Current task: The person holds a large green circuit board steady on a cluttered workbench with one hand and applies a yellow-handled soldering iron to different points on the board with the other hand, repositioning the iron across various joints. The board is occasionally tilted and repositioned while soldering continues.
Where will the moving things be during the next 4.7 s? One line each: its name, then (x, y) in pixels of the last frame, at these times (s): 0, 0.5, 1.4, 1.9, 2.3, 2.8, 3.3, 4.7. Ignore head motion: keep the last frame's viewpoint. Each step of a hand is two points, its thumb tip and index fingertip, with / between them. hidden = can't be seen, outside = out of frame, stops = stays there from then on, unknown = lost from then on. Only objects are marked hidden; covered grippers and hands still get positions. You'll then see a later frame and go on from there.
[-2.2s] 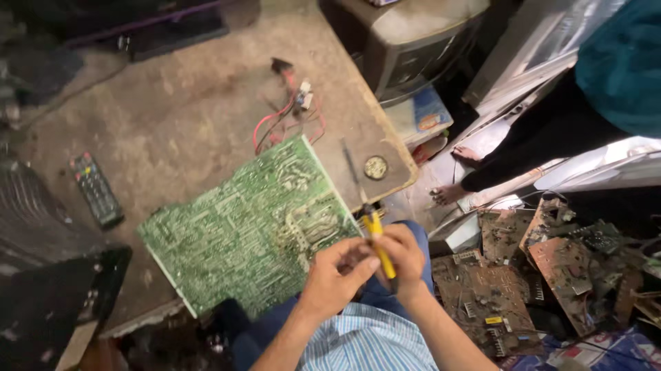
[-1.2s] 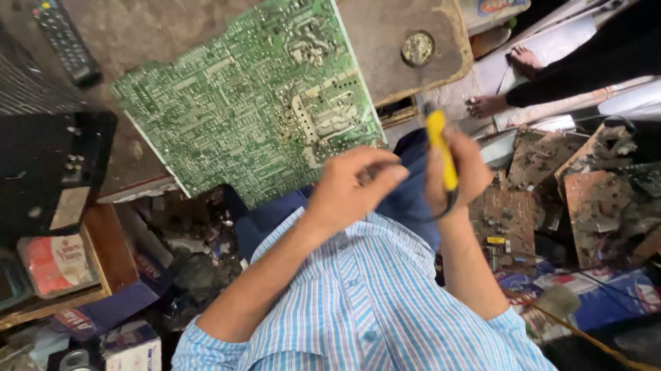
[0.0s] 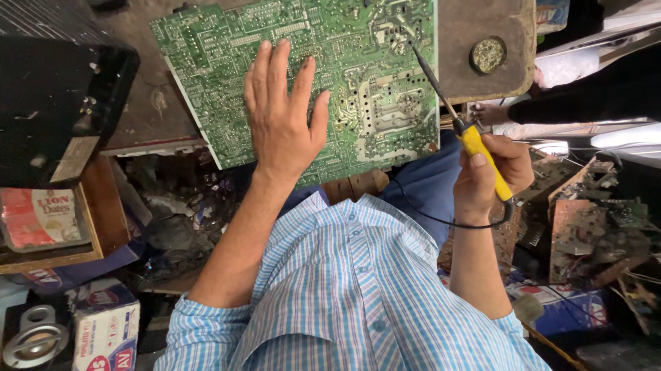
yellow-handled soldering iron: (467, 134) (462, 132) (449, 129) (446, 128) (443, 132) (441, 132) (575, 141) (443, 133)
right hand: (482, 155)/(491, 143) (480, 147)/(486, 134) (461, 142)/(469, 129) (461, 137)/(466, 123) (458, 140)/(466, 128) (453, 143)/(459, 130) (584, 166)/(578, 150) (458, 150)/(463, 137)

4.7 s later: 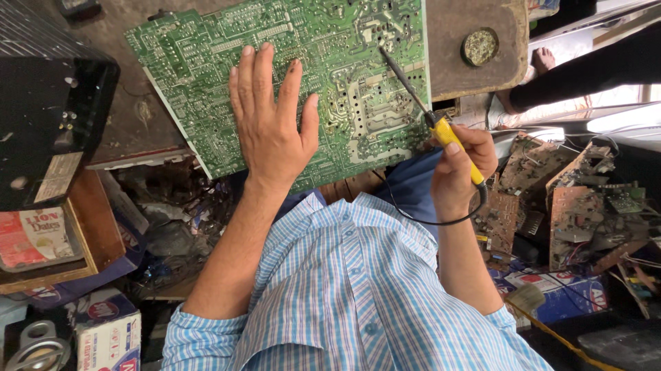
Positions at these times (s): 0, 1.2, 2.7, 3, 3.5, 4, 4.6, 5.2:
yellow-handled soldering iron: (439, 127) (427, 133) (441, 130) (436, 133) (441, 131) (468, 123) (453, 120) (443, 119)
right hand: (455, 144)/(460, 130) (438, 151)/(444, 140) (453, 148)/(461, 137) (445, 152)/(454, 138) (452, 150)/(456, 138) (476, 147)/(488, 131) (457, 140)/(470, 125) (450, 147)/(454, 129)

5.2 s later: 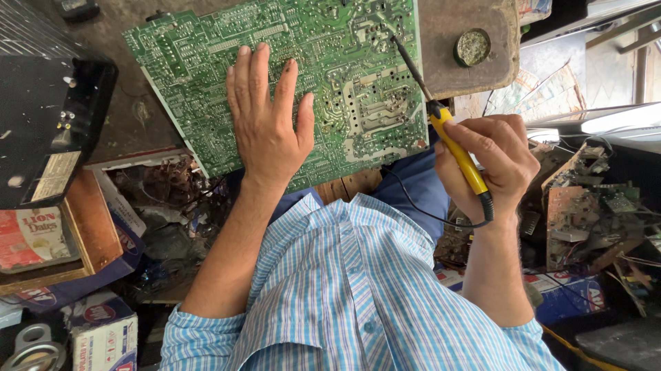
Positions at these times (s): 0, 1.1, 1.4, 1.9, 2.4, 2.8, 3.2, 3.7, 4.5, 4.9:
large green circuit board: (283, 87) (284, 84) (283, 85) (284, 84) (285, 85) (284, 85) (284, 93) (284, 93) (270, 99) (276, 93)
yellow-handled soldering iron: (439, 115) (456, 109) (442, 120) (440, 118) (442, 118) (531, 122) (506, 113) (444, 120) (443, 147) (482, 104)
wooden workbench drawer: (441, 104) (441, 104) (441, 104) (441, 104) (441, 104) (441, 104) (441, 104) (426, 115) (438, 138) (445, 103)
left hand: (310, 95)/(293, 63) (309, 96)/(291, 64) (308, 96)/(290, 64) (309, 96)/(291, 64) (309, 97)/(291, 65) (305, 97)/(287, 65) (260, 67)/(231, 29) (130, 105)/(102, 67) (112, 91)/(128, 86) (144, 106)/(137, 81)
right hand: (446, 144)/(450, 125) (454, 138)/(464, 118) (445, 146)/(453, 130) (443, 146)/(447, 128) (446, 145)/(452, 129) (495, 131)/(510, 115) (488, 145)/(483, 127) (390, 129)/(410, 129) (394, 167)/(415, 161) (432, 134)/(446, 128)

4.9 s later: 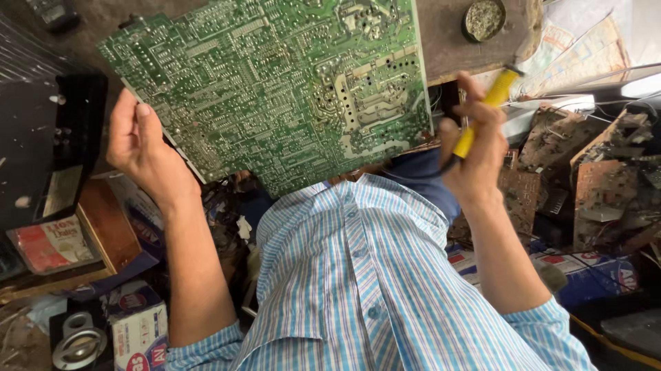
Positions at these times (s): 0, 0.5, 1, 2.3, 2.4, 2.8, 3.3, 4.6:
large green circuit board: (277, 82) (296, 84) (303, 87) (309, 99) (309, 99) (307, 98) (308, 94) (311, 93)
yellow-handled soldering iron: (506, 80) (479, 120) (542, 158) (535, 108) (518, 106) (464, 117) (457, 99) (444, 107)
left hand: (144, 107)/(134, 81) (161, 82)/(149, 57) (171, 89)/(168, 66) (274, 65)/(262, 66) (344, 56)/(326, 24) (366, 39)/outside (362, 39)/outside (364, 40)/outside
right hand: (448, 117)/(463, 110) (441, 149)/(454, 145) (485, 191)/(505, 170) (573, 162)/(560, 118) (535, 146)/(541, 117) (476, 141)/(482, 116) (470, 124)/(474, 99) (452, 130)/(463, 105)

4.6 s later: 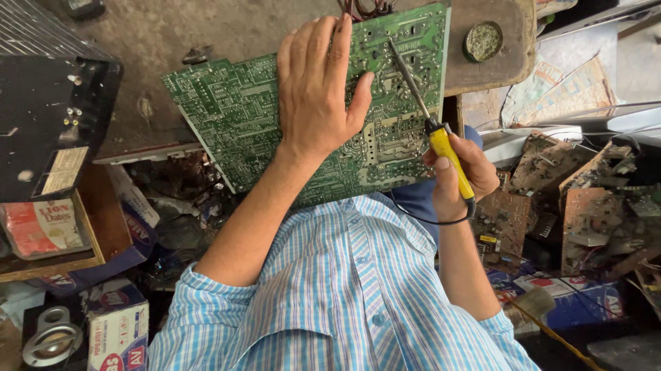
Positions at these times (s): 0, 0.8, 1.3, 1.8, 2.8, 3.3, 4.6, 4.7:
yellow-handled soldering iron: (437, 136) (433, 137) (435, 139) (437, 135) (445, 132) (447, 130) stops
right hand: (443, 158)/(454, 136) (442, 153)/(447, 137) (436, 156)/(450, 142) (438, 154)/(447, 141) (456, 155)/(461, 129) (462, 152)/(463, 129) (468, 149)/(468, 125) (466, 149)/(466, 125)

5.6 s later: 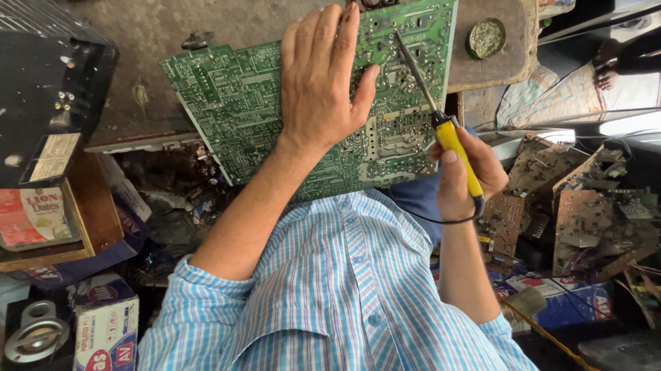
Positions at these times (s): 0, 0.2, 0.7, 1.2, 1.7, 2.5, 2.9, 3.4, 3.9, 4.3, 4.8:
yellow-handled soldering iron: (444, 130) (446, 136) (434, 136) (435, 135) (443, 135) (451, 125) (455, 123) (516, 120) (500, 104) (516, 142) (460, 136)
left hand: (370, 69)/(348, 5) (370, 70)/(347, 7) (368, 70)/(344, 11) (374, 71)/(347, 5) (372, 69)/(349, 7) (370, 71)/(349, 7) (376, 68)/(350, 7) (368, 66)/(349, 6) (366, 63)/(351, 5) (368, 66)/(364, 4) (371, 66)/(365, 6)
right hand: (452, 151)/(461, 129) (451, 158)/(463, 139) (436, 152)/(451, 139) (433, 152)/(448, 137) (442, 155)/(458, 140) (465, 142)/(466, 121) (469, 141)/(470, 118) (518, 148)/(532, 127) (506, 118)/(512, 106) (528, 157)/(537, 142) (475, 158)/(475, 138)

